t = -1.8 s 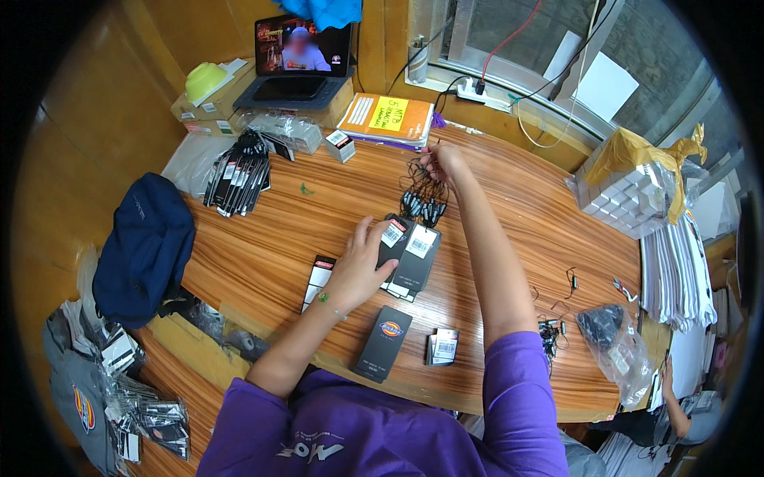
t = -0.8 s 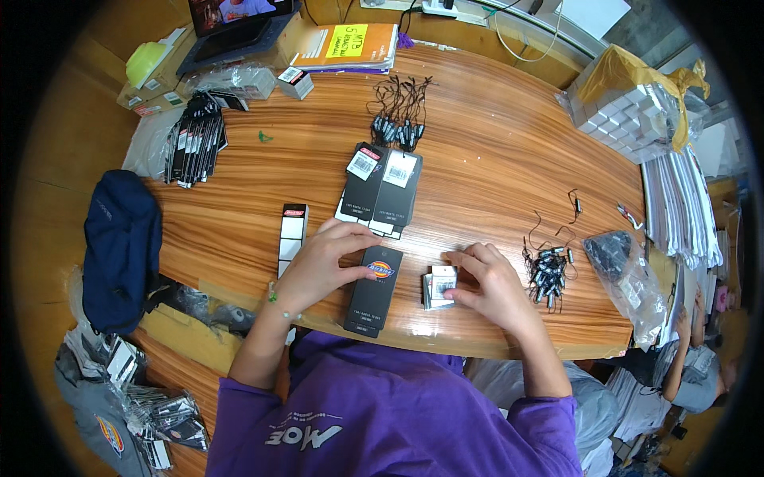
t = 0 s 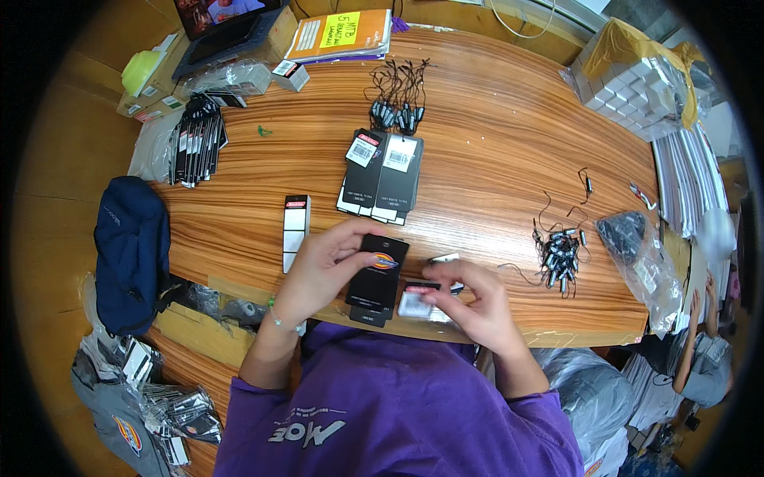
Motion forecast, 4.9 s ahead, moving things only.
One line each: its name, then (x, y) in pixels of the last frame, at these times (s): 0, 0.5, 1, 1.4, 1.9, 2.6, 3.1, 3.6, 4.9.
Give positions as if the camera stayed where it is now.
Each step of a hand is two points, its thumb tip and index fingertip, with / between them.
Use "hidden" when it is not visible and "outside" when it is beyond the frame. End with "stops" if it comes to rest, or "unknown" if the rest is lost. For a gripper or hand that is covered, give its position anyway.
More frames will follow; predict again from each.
black Dickies hang tag: (377, 272) (389, 270) (394, 272) (425, 274) (498, 264) (438, 171) (426, 151) (426, 160) (422, 148)
small barcode label: (418, 301) (388, 259) (395, 261) (431, 269) (494, 262) (438, 162) (426, 145) (431, 149) hidden
black cord with plastic seal: hidden hidden (556, 277) (591, 260) (511, 216) (519, 131) (439, 176) (444, 178) (434, 171)
left hand: (375, 262)/(381, 234) (374, 249)/(383, 228) (382, 251)/(391, 232) (419, 258)/(426, 249) (495, 250)/(507, 243) (426, 157)/(430, 134) (412, 139)/(407, 118) (422, 149)/(423, 134) (419, 145)/(423, 131)
right hand: (429, 293)/(431, 268) (551, 247)/(548, 242) (555, 281)/(562, 277) (587, 262)/(597, 244) (523, 206)/(524, 192) (540, 121)/(539, 105) (453, 147)/(459, 132) (453, 145)/(461, 123) (436, 138)/(434, 108)

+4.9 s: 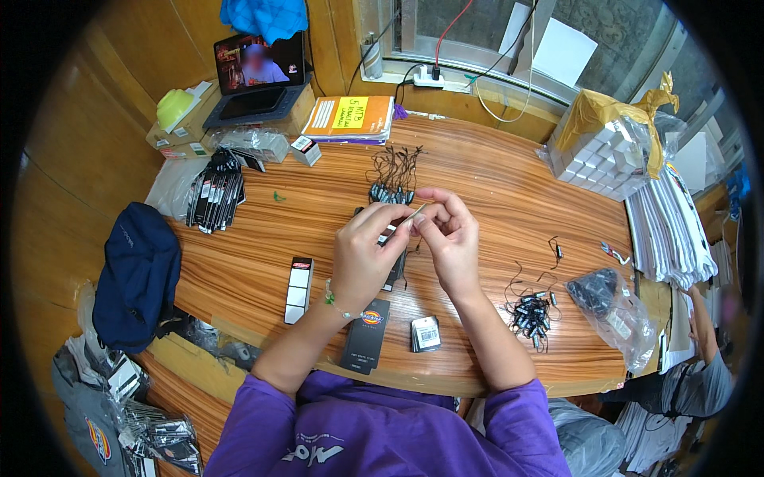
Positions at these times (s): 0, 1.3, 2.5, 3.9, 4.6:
black Dickies hang tag: (406, 227) (471, 241) (419, 279) (435, 263) (420, 247)
black cord with plastic seal: (414, 244) (483, 214) (430, 224) (454, 212) (456, 204)
narrow white label strip: (297, 290) (297, 293) (403, 228) (416, 222) hidden
left hand: (403, 224)/(408, 213) (311, 272)/(308, 244) (411, 233)/(408, 218) (411, 234)/(414, 219) (421, 234)/(414, 227)
right hand: (417, 218)/(417, 194) (505, 193)/(508, 168) (433, 229)/(441, 209) (503, 183)/(492, 183) (506, 184)/(494, 180)

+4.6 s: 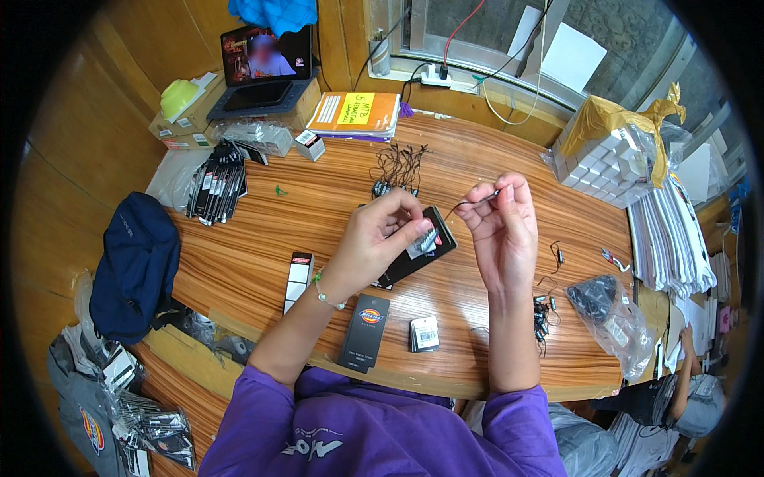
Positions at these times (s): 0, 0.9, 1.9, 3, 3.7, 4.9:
black Dickies hang tag: (424, 247) (413, 272) (434, 248) (367, 245) (361, 239) (361, 239)
small barcode label: (423, 242) hidden (437, 232) (370, 224) (363, 223) (363, 223)
black cord with plastic seal: (462, 205) (422, 230) (468, 180) (406, 178) hidden hidden
black Dickies hang tag: (365, 330) (365, 330) (365, 330) (365, 330) (365, 330) (390, 324)
small barcode label: (424, 333) (424, 333) (424, 333) (424, 333) (424, 333) (391, 317)
left hand: (426, 234)/(418, 226) (427, 242)/(418, 222) (431, 230)/(433, 197) (385, 233)/(381, 201) (366, 335)/(369, 277) (376, 313)/(380, 292)
right hand: (513, 187)/(502, 182) (442, 234)/(447, 218) (474, 182)/(460, 189) (418, 143)/(415, 144) (432, 252)/(429, 234) (518, 325)/(520, 322)

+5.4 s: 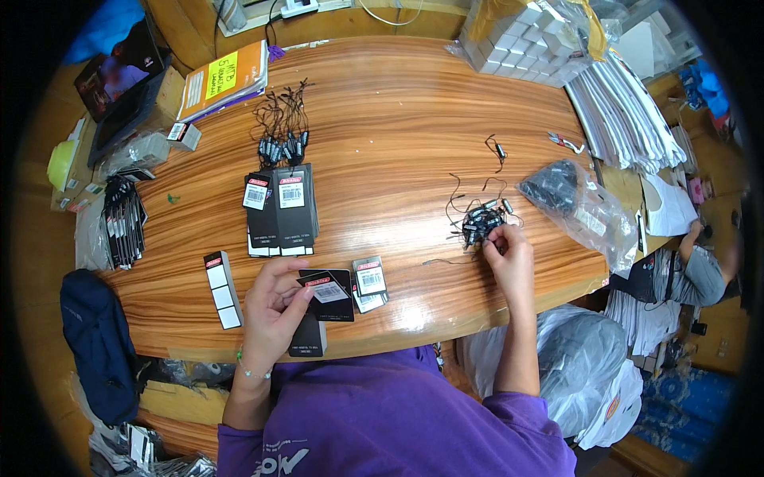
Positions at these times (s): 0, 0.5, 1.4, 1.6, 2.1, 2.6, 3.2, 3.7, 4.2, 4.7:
black Dickies hang tag: (328, 296) (333, 300) (402, 256) (388, 250) (312, 167) (288, 154) (288, 167) (288, 150) (285, 150) (242, 131)
small barcode label: (325, 287) (332, 295) (419, 238) (406, 233) (318, 157) (295, 147) (296, 157) hidden hidden hidden
black cord with plastic seal: (488, 240) (523, 201) hidden hidden (348, 122) (319, 190) (322, 207) (312, 210) (307, 207) (300, 165)
left hand: (309, 291)/(304, 264) (313, 295)/(311, 273) (406, 232)/(416, 210) (396, 229)/(406, 203) (296, 162)/(290, 138) (277, 155)/(265, 139) (287, 161)/(278, 138) (288, 166)/(284, 154) (284, 161)/(279, 149) (275, 169)/(280, 148)
right hand: (490, 243)/(495, 241) (534, 212)/(529, 194) (432, 199)/(403, 203) (417, 169)/(400, 175) (377, 84)/(357, 69) (316, 137)/(316, 130) (312, 146)/(311, 136) (306, 140)/(317, 131) (307, 151)/(309, 143) (307, 132)/(297, 129)

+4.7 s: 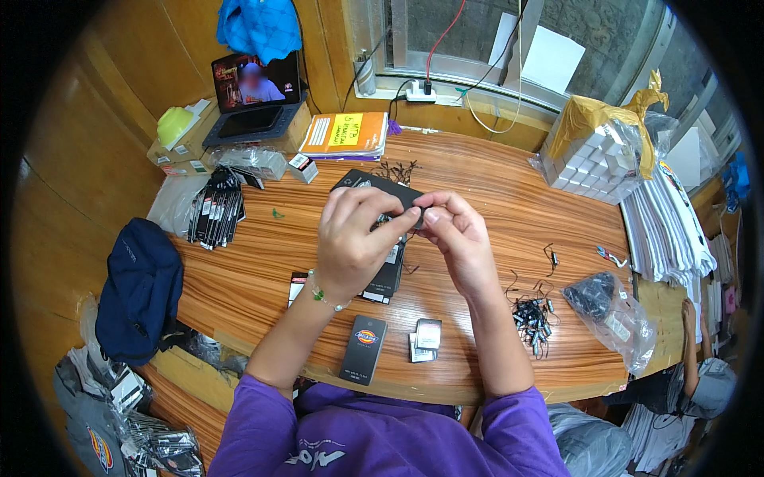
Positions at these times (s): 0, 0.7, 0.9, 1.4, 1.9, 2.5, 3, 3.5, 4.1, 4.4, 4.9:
black Dickies hang tag: (384, 192) (422, 232) (416, 240) (424, 261) (427, 282) (456, 250) (434, 241) (433, 256) (414, 267) (412, 269) (395, 267)
small barcode label: hidden hidden hidden (422, 260) (428, 279) hidden hidden hidden hidden hidden hidden
black cord with plastic seal: (418, 231) (433, 222) (446, 215) (447, 226) (450, 248) (470, 230) (458, 220) (438, 242) (425, 239) (427, 232) (419, 255)
narrow white label strip: (296, 289) (296, 289) (296, 289) (296, 289) (296, 289) (296, 289) (292, 300) (334, 257) (406, 233) (411, 234) (374, 192)
left hand: (400, 228)/(410, 215) (409, 236)/(420, 225) (412, 237)/(422, 222) (415, 254)/(420, 243) (423, 277)/(428, 260) (299, 299)/(297, 271) (294, 287)/(287, 271) (335, 240)/(327, 221) (410, 236)/(406, 223) (412, 235)/(410, 223) (410, 233)/(419, 222)
right hand: (429, 211)/(422, 206) (435, 208)/(434, 211) (464, 190)/(460, 192) (471, 200)/(475, 184) (490, 203)/(502, 183) (485, 199)/(484, 183) (463, 204)/(463, 187) (432, 231)/(438, 205) (430, 228)/(439, 208) (432, 226)/(440, 212) (447, 204)/(439, 205)

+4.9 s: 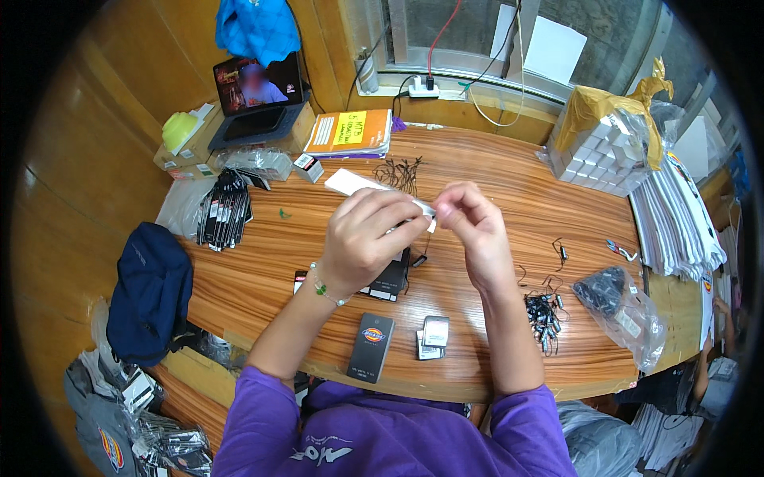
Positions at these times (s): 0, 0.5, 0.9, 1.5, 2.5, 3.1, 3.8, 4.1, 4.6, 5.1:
black Dickies hang tag: (399, 265) (432, 232) (434, 249) (409, 265) (407, 274) (396, 270) (398, 269) (402, 268) (409, 248) (380, 259)
small barcode label: hidden (429, 228) (428, 239) hidden hidden hidden hidden hidden hidden (383, 247)
black cord with plastic seal: (423, 252) (445, 205) (418, 221) (407, 223) (410, 231) (410, 229) (413, 235) (409, 237) (437, 190) (429, 204)
narrow white label strip: (370, 191) (411, 224) (412, 239) (414, 264) (400, 276) (391, 272) (391, 272) (400, 270) (403, 247) hidden
left hand: (412, 230)/(420, 219) (404, 231)/(402, 224) (419, 237)/(409, 216) (410, 227)/(401, 223) (409, 220)/(408, 236) (406, 214)/(410, 232) (410, 221)/(412, 238) (410, 224)/(411, 244) (414, 232)/(397, 195) (388, 246)/(389, 221)
right hand: (449, 200)/(441, 201) (507, 178)/(501, 179) (505, 189)/(496, 185) (431, 231)/(434, 217) (419, 238)/(427, 227) (419, 239)/(428, 226) (420, 238)/(427, 227) (415, 240)/(423, 227) (436, 203)/(430, 203) (446, 188)/(436, 189)

